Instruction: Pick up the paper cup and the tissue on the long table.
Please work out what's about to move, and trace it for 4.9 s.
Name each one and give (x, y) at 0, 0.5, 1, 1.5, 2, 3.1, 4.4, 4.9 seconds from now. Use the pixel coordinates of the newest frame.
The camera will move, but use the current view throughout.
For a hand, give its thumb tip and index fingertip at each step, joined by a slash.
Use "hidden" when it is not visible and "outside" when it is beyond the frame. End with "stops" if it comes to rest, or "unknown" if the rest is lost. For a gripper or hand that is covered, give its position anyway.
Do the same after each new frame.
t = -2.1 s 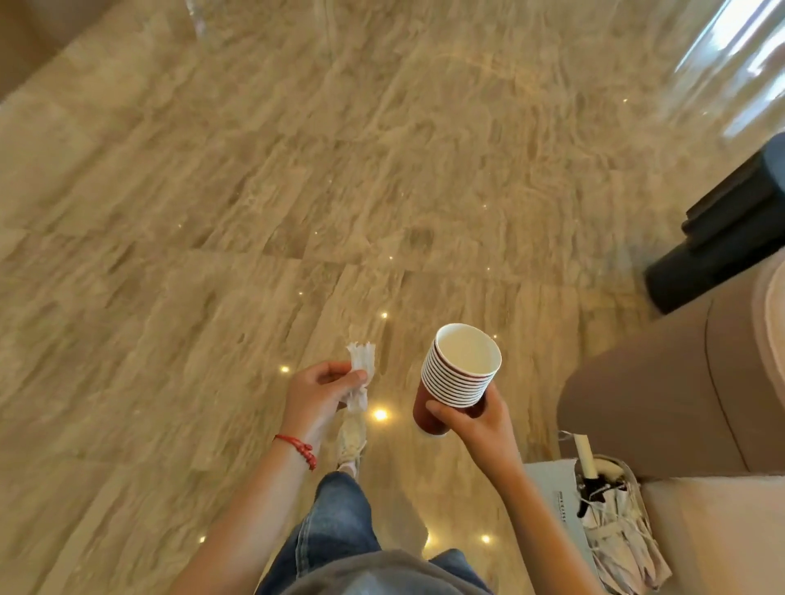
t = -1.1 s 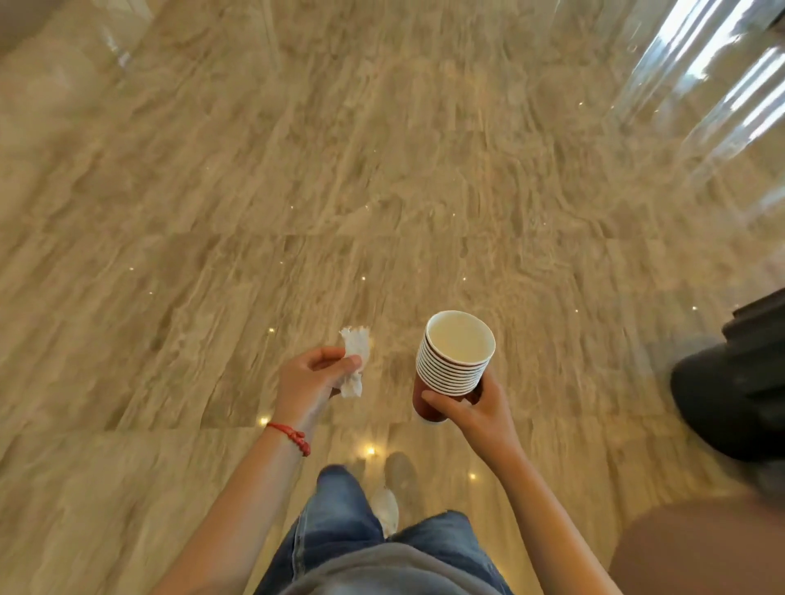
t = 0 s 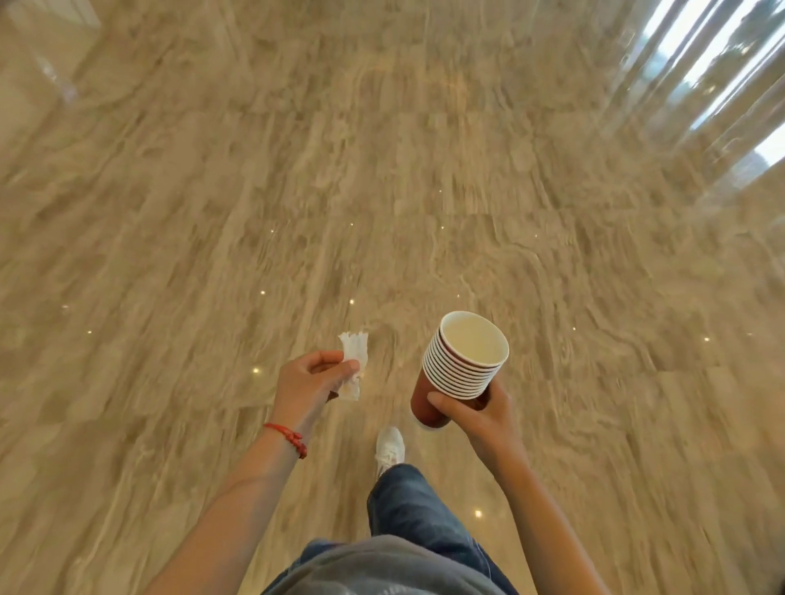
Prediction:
stack of red paper cups: (457, 367) (455, 157) (446, 40) outside outside outside outside outside
crumpled white tissue: (353, 362) (382, 169) (389, 50) outside outside outside outside outside
left hand: (356, 362)/(348, 355) (384, 169)/(375, 168) (391, 50)/(386, 48) outside outside outside outside outside
right hand: (429, 400)/(450, 365) (434, 174)/(449, 160) (428, 52)/(440, 46) outside outside outside outside outside

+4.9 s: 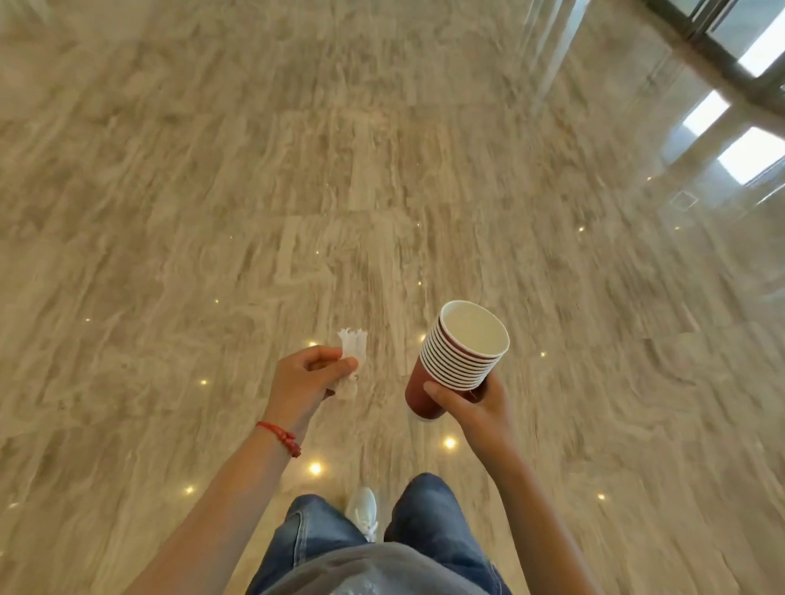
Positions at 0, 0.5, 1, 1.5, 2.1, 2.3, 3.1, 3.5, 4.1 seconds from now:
stack of red paper cups: (456, 357) (460, 160) (435, 53) outside outside outside outside outside outside
crumpled white tissue: (352, 356) (390, 170) (390, 65) outside outside outside outside outside outside
left hand: (356, 361)/(346, 353) (393, 171)/(385, 166) (393, 67)/(386, 64) outside outside outside outside outside outside
right hand: (425, 389)/(444, 355) (439, 178)/(452, 163) (422, 65)/(432, 55) outside outside outside outside outside outside

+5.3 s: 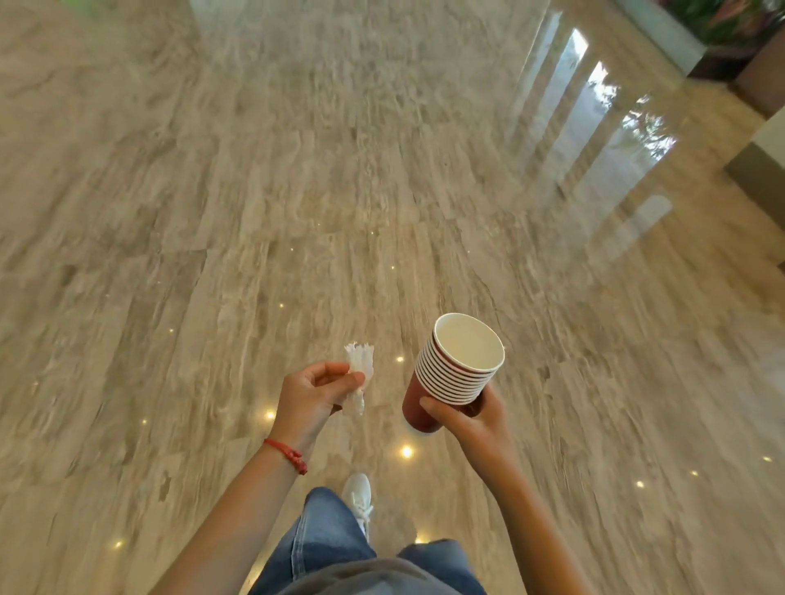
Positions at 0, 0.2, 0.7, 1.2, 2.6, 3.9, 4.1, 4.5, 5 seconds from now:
stack of red paper cups: (453, 371) (449, 290) (455, 142) (440, 75) outside outside outside outside outside
crumpled white tissue: (359, 373) (370, 288) (391, 150) (389, 78) outside outside outside outside outside
left hand: (361, 376)/(350, 367) (372, 291)/(362, 284) (393, 151)/(385, 146) (391, 79)/(385, 75) outside outside outside outside outside
right hand: (423, 405)/(441, 368) (423, 316)/(441, 288) (437, 159)/(448, 143) (425, 86)/(435, 77) outside outside outside outside outside

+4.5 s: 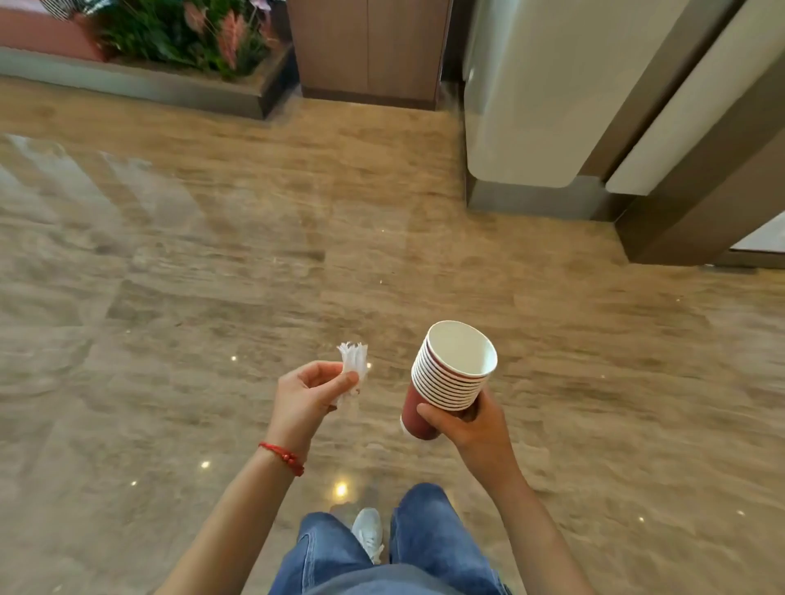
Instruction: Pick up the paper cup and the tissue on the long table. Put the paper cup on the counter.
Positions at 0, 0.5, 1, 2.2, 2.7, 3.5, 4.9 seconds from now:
stack of red paper cups: (448, 378) (471, 206) (452, 114) outside outside outside outside
crumpled white tissue: (352, 373) (397, 192) (400, 92) outside outside outside outside
left hand: (357, 374)/(355, 370) (403, 192)/(400, 191) (404, 90)/(402, 91) outside outside outside outside
right hand: (420, 414)/(440, 380) (451, 217)/(465, 200) (436, 114)/(449, 104) outside outside outside outside

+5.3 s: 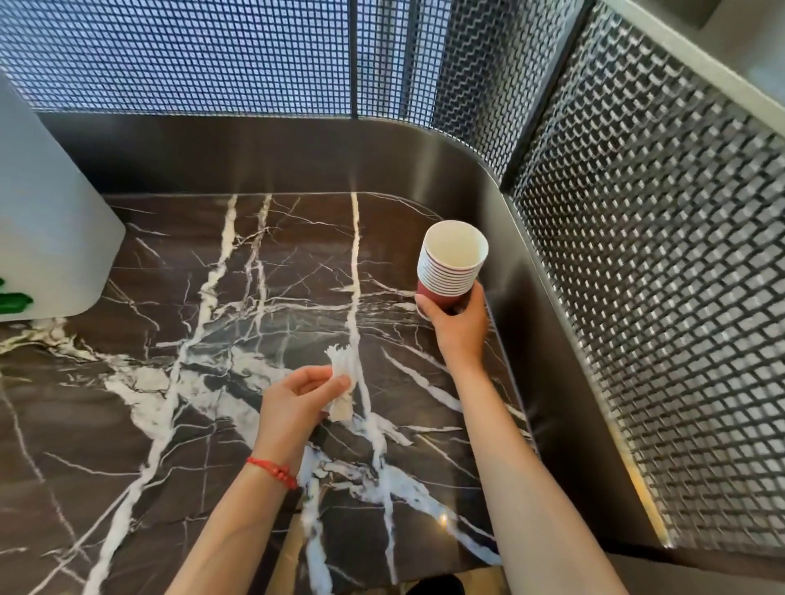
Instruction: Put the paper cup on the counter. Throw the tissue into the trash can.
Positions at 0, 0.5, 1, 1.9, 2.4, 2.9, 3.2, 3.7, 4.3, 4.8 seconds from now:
stack of red paper cups: (449, 267) (445, 219) (446, 217) (438, 217) (438, 217) (438, 217) (438, 217) hidden hidden hidden
crumpled white tissue: (342, 380) (350, 335) (355, 334) (322, 424) outside outside outside outside (343, 591) (347, 555)
brown trash can flap: (367, 543) (367, 543) (367, 543) (367, 543) (367, 543) (367, 543) (367, 543) (367, 543) (365, 524) (368, 517)
left hand: (348, 376)/(339, 371) (354, 340)/(349, 335) (360, 339)/(354, 336) (336, 411)/(328, 405) (322, 573)/(312, 563) outside outside outside (345, 569)/(339, 561) (352, 531)/(347, 537)
right hand: (414, 297)/(450, 273) (415, 244)/(448, 228) (417, 242)/(452, 225) (399, 381)/(424, 339) (400, 564)/(424, 488) outside outside outside/(399, 560) (399, 576)/(396, 531) (391, 570)/(392, 523)

